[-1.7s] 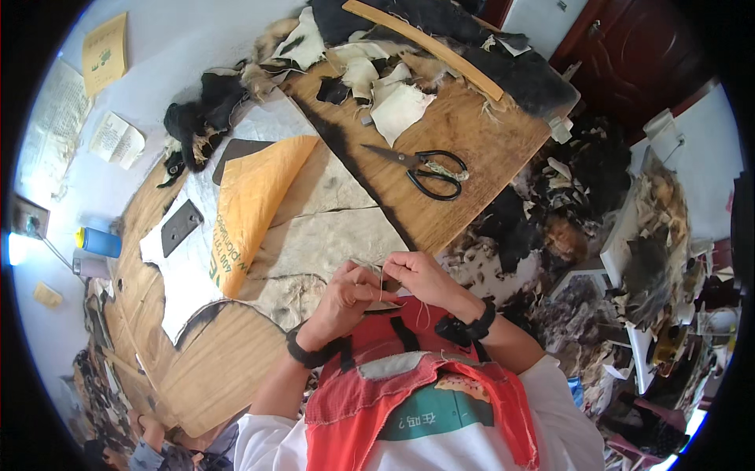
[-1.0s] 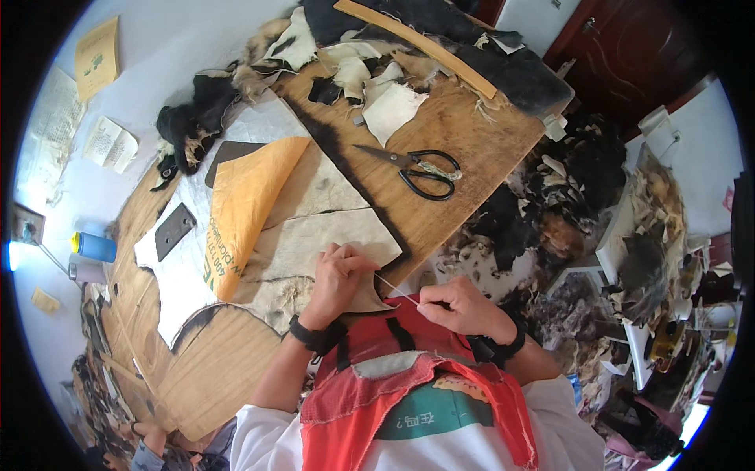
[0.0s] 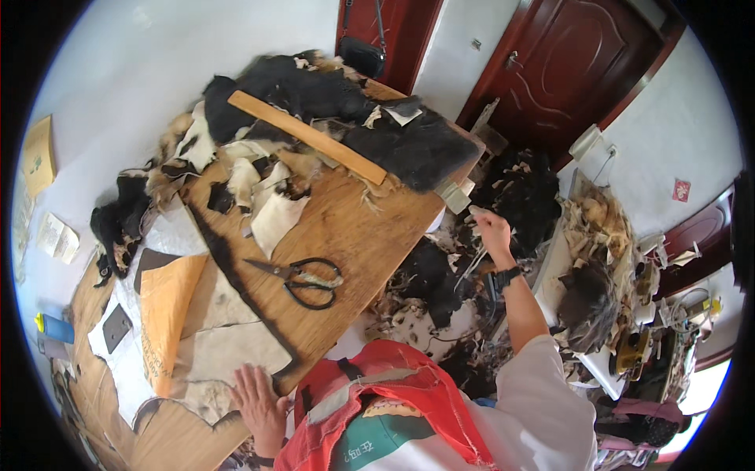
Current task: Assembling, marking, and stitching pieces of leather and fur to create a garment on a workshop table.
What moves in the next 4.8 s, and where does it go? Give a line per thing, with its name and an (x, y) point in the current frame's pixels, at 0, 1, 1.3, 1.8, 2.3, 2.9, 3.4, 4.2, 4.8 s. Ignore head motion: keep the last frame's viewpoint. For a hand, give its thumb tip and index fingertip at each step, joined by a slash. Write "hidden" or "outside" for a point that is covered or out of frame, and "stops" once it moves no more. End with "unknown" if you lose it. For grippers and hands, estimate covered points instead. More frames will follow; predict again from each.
white and orange vest pattern template: (147, 306) (147, 306) (147, 306) (152, 320) (176, 332) stops
flat steel leather knife: hidden hidden hidden hidden hidden (274, 217) (253, 224) (214, 344) (213, 394)
squarish cream hide scrap: (277, 220) (277, 220) (277, 220) (277, 220) (277, 220) (283, 177) (299, 187) stops
left hand: (289, 397)/(256, 369) (292, 392)/(256, 370) (298, 387)/(260, 363) (278, 400)/(245, 396) (275, 406)/(244, 412) (283, 376)/(247, 371) (292, 375)/(259, 376) (249, 407)/(242, 411) (239, 408)/(239, 410)
right hand: (474, 219)/(474, 217) (357, 246)/(352, 233) (319, 274)/(309, 266) (192, 262)/(186, 226) (275, 308)/(247, 324) (303, 199)/(300, 194) (265, 222)/(253, 220) (202, 332)/(207, 353) (232, 399)/(228, 403)

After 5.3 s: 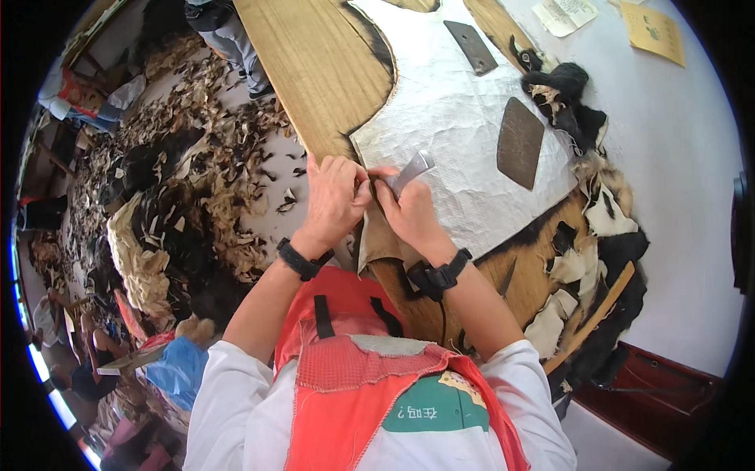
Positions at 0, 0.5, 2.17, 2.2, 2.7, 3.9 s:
black fur vest panel with cream backing: (380, 235) (380, 235) (380, 235) (380, 235) (380, 235) (530, 235)
flat steel leather knife: (408, 174) (430, 237) (510, 301) (510, 298) (524, 275) (535, 285)
left hand: (364, 181)/(360, 179) (360, 217)/(362, 214) (481, 295)/(514, 272) (475, 286)/(507, 257) (363, 200)/(370, 152) (386, 32)/(378, 32)
right hand: (379, 184)/(374, 176) (408, 248)/(401, 238) (499, 307)/(509, 305) (499, 305)/(509, 303) (513, 289)/(527, 282) (486, 245)/(509, 249)

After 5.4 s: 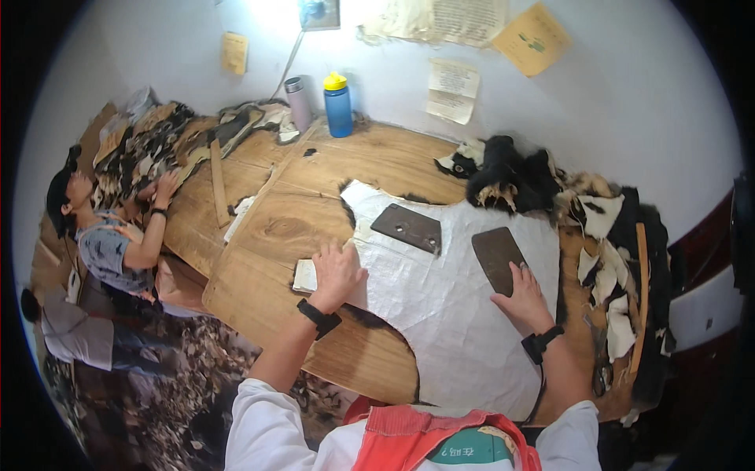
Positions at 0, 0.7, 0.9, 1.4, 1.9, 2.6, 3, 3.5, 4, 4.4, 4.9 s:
white and orange vest pattern template: (448, 294) (448, 294) (448, 294) (448, 294) (448, 294) (448, 294) (448, 294) (448, 294) (446, 292) (468, 271) (466, 260)
plain dark metal weight plate: (499, 259) (550, 247) (575, 252) (582, 254) stops
dark metal weight plate with two holes: (407, 228) (407, 228) (407, 228) (407, 228) (405, 215) (574, 269) (583, 273) (580, 266) stops
left hand: (361, 269)/(351, 246) (376, 295)/(376, 254) unknown
right hand: (497, 296)/(515, 264) (533, 272)/(567, 244) (559, 273)/(591, 257) (449, 262)/(452, 236) (421, 233)/(423, 220) (589, 270)/(583, 272) (599, 281)/(603, 275) (534, 333)/(531, 310) (538, 325)/(534, 304) (546, 305)/(541, 289) (548, 291)/(550, 287)

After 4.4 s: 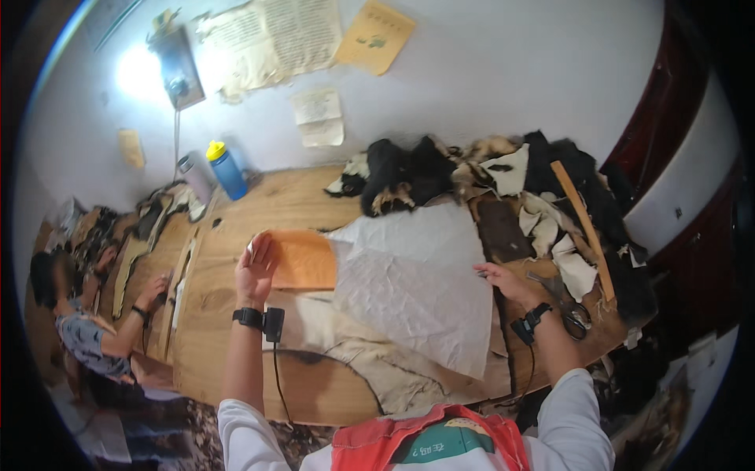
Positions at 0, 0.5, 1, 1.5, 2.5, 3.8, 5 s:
white and orange vest pattern template: (395, 277) (393, 267) (390, 256) (381, 241) (554, 235) stops
black fur vest panel with cream backing: (366, 353) (366, 353) (366, 353) (366, 353) (366, 353) (382, 359) (376, 323)
left hand: (245, 247)/(260, 234) (264, 244)/(277, 245) (287, 334)/(278, 318) (314, 382)/(289, 357) (273, 357)/(263, 338) (232, 388)/(245, 380) (345, 281)/(342, 278)
right hand: (487, 278)/(476, 266) (486, 264)/(487, 259) (482, 254)/(496, 262) (467, 233)/(466, 231) (553, 339)/(552, 320) (529, 318)/(527, 309) (407, 283)/(400, 261)

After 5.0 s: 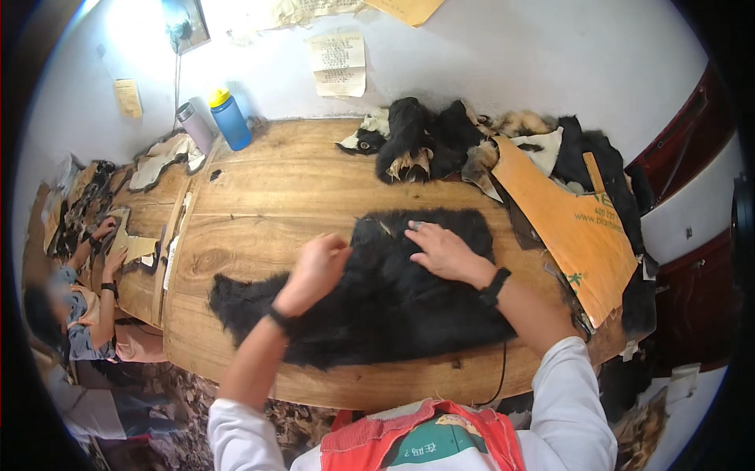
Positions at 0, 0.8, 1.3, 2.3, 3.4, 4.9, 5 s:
black fur vest panel with cream backing: (377, 300) (384, 296) (391, 310) (385, 297) (385, 297) (382, 297) (381, 274)
left hand: (348, 253)/(344, 249) (347, 237)/(335, 225) (352, 275)/(353, 263) (345, 308)/(340, 292) (391, 282)/(381, 256) (281, 323)/(270, 301) (268, 296)/(256, 281)
right hand: (415, 259)/(409, 234) (444, 238)/(448, 206) (474, 272)/(473, 262) (471, 257)/(470, 242) (396, 235)/(401, 233) (453, 250)/(454, 234) (477, 240)/(479, 222)

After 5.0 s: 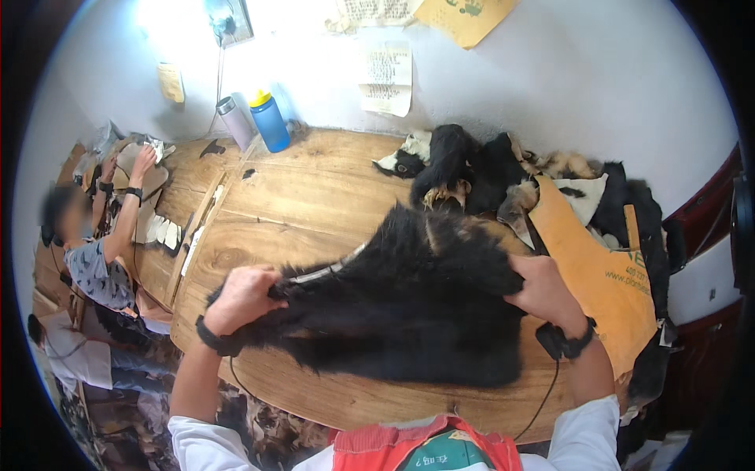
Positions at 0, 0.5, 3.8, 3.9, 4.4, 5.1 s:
black fur vest panel with cream backing: (395, 306) (377, 311) (373, 294) (375, 294) (366, 284) (366, 281)
flat steel leather knife: hidden hidden (472, 338) (460, 344) (397, 365) (404, 374)
left hand: (282, 304)/(272, 287) (255, 302)/(263, 290) (360, 394)/(360, 388) (367, 395)/(366, 387) (372, 394)/(377, 381) (371, 387)/(375, 380)
right hand: (500, 288)/(505, 269) (455, 410)/(452, 400) (491, 316)/(468, 316) (477, 322)/(453, 323) (380, 363)/(376, 351) (387, 372)/(380, 364)

